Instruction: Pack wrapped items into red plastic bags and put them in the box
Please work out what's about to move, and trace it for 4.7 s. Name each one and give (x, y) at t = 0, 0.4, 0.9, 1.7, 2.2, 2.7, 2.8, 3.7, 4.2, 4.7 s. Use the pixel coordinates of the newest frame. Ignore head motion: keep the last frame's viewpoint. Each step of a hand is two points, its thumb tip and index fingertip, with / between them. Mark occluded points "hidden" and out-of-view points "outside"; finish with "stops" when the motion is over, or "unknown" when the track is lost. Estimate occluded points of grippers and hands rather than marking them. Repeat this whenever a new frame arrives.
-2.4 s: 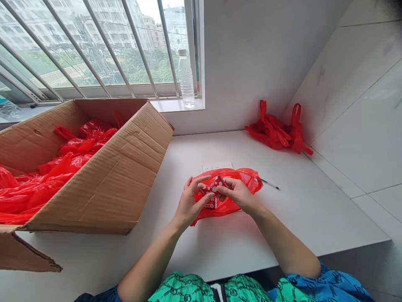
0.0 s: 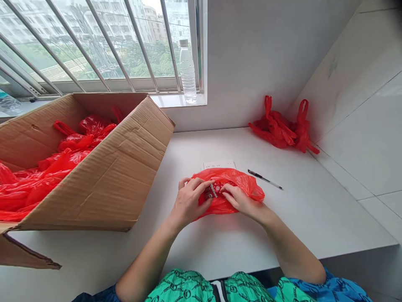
dark red snack packet with white lettering: (212, 192) (214, 188) (215, 190) (220, 196) (220, 198) (220, 198) (220, 198) (220, 198) hidden hidden
red patterned snack packet: hidden hidden hidden hidden hidden hidden hidden hidden (227, 184) (216, 195)
left hand: (209, 197)/(214, 186) (210, 194)/(208, 182) (213, 197)/(208, 185) (210, 197)/(206, 179) (200, 193)/(208, 194) (204, 197)/(207, 174) (202, 195)/(207, 173) (201, 190)/(209, 175) (205, 190)/(208, 178) (213, 195)/(211, 198)

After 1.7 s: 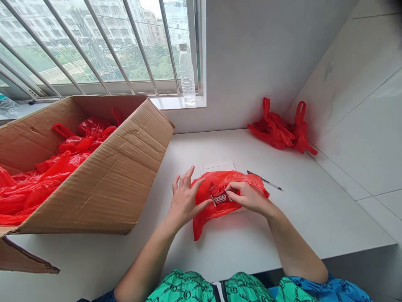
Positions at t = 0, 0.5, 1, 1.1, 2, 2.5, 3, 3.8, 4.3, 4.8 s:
red patterned snack packet: hidden hidden hidden hidden hidden (227, 186) (216, 197) (218, 191) (216, 192) (214, 194)
left hand: (210, 199)/(206, 181) (200, 194)/(208, 196) (204, 198)/(206, 176) (202, 197)/(207, 175) (201, 192)/(208, 177) (205, 192)/(208, 180) (214, 196)/(211, 200) (208, 199)/(211, 203) (205, 195)/(209, 191) (205, 192)/(204, 204)
right hand: (229, 192)/(230, 199) (232, 191)/(231, 194) (233, 183)/(229, 186) (232, 184)/(227, 185) (237, 190)/(233, 190) (230, 192)/(225, 184) (219, 202)/(218, 201) (225, 195)/(219, 184) (217, 201)/(221, 198) (221, 194)/(220, 202)

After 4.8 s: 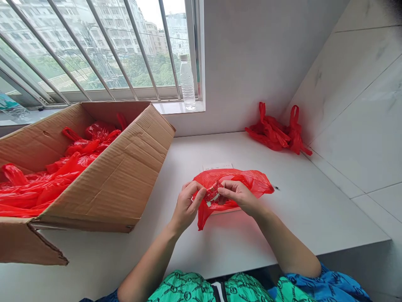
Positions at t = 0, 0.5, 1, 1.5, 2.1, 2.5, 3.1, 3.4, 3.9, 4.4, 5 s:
red plastic bag: (230, 190) (230, 190) (230, 190) (230, 190) (220, 187) (219, 184) (211, 178) (216, 179) (213, 184) stops
left hand: (204, 189)/(203, 200) (201, 188)/(201, 200) (199, 189)/(203, 198) (203, 226)/(192, 227) (183, 186)/(182, 188) (182, 163)/(184, 164) (182, 136)/(184, 141) (208, 151)/(211, 149) (214, 156)/(210, 151) (211, 154)/(217, 154) (198, 160)/(195, 150)
right hand: (219, 190)/(218, 198) (219, 189)/(216, 197) (221, 192)/(213, 185) (264, 191)/(274, 178) (260, 175)/(271, 174) (260, 168)/(271, 174) (237, 144)/(238, 148) (224, 146)/(225, 152) (219, 149)/(210, 152) (217, 160)/(213, 162) (247, 195)/(242, 181)

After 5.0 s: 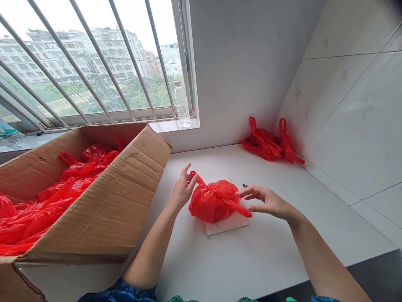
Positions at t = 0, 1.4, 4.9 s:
red plastic bag: (214, 201) (210, 236) hidden
left hand: (197, 177)/(193, 167) (210, 229)/(209, 219) unknown
right hand: (247, 212)/(241, 197) (222, 220)/(221, 221) unknown

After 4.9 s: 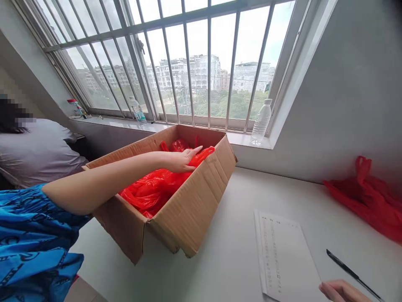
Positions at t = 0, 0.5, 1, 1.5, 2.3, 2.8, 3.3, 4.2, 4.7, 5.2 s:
red plastic bag: hidden hidden (372, 190) (318, 193) (293, 238) (293, 235) (286, 234) (295, 237) (288, 236) (289, 236)

